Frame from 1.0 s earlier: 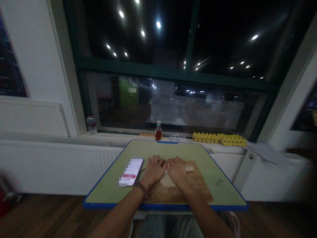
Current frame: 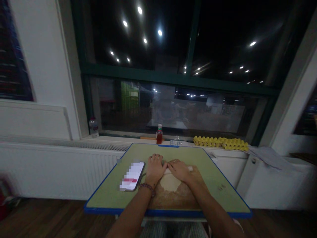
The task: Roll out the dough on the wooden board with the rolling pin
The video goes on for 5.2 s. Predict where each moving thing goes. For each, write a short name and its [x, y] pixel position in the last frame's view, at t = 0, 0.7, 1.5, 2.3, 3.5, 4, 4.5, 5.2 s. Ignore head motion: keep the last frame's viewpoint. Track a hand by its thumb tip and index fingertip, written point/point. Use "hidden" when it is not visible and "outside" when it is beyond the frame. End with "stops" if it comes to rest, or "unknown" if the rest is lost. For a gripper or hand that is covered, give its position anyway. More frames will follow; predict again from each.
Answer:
wooden rolling pin: [169, 171] [178, 157] [177, 157] [176, 157] [174, 158] [173, 170] [171, 175] [173, 184]
flat piece of dough: [170, 182] [172, 183] [172, 183] [168, 174] [169, 175] [171, 180] stops
left hand: [165, 162]/[164, 159] [175, 173]/[178, 164] [176, 181]/[175, 172] [165, 162]/[165, 161] [165, 168]/[163, 164] [162, 161]/[161, 161] [168, 167]/[165, 161] [169, 174]/[171, 165]
right hand: [170, 166]/[169, 167] [180, 161]/[181, 158] [179, 162]/[180, 158] [178, 162]/[179, 158] [177, 163]/[177, 159] [172, 173]/[172, 169] [172, 166]/[171, 163] [178, 181]/[175, 172]

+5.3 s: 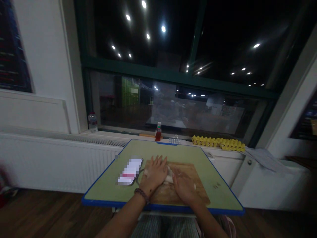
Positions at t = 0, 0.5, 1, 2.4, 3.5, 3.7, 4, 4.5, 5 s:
wooden rolling pin: [170, 179] [171, 183] [168, 177] [167, 175] [167, 171] stops
left hand: [166, 167]/[167, 159] [168, 177]/[172, 168] [164, 166]/[163, 156] [164, 161]/[161, 152] [159, 157]/[158, 151] [160, 156]/[158, 153] [161, 156]/[160, 157] stops
right hand: [174, 177]/[171, 169] [175, 178]/[172, 171] [172, 168]/[169, 164] [166, 165]/[167, 161] [167, 161]/[168, 160] stops

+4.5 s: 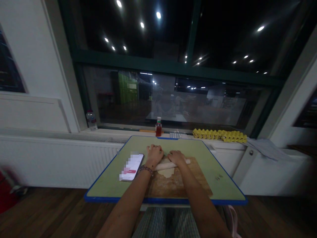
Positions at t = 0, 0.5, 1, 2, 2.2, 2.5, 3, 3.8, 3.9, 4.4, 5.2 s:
left hand: [161, 151]/[162, 152] [161, 151]/[162, 153] [162, 151]/[162, 153] [168, 156]/[168, 156] [169, 156]/[168, 155] [170, 156]/[169, 157] [169, 157]/[167, 158] [160, 153]/[157, 153] [160, 153]/[157, 153] [160, 153]/[158, 154] [160, 153]/[158, 156]

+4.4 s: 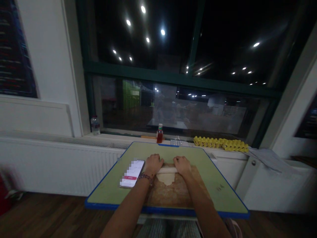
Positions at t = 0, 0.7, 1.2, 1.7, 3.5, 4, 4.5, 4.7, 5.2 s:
right hand: [176, 159]/[175, 161] [177, 161]/[176, 163] [178, 167]/[176, 166] [177, 165]/[175, 163] [175, 164]/[174, 165] [174, 164]/[174, 166] unknown

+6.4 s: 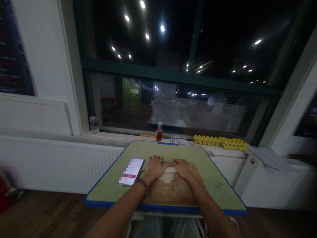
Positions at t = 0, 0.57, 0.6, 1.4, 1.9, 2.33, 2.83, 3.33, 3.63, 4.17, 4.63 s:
right hand: [175, 164]/[173, 162] [173, 161]/[174, 161] [174, 161]/[174, 162] [172, 162]/[174, 162] [175, 161]/[174, 163] [175, 161]/[174, 162] [177, 166]/[174, 165] [172, 162]/[172, 161] [169, 162]/[169, 163] [167, 159]/[167, 161] [167, 159]/[168, 161]

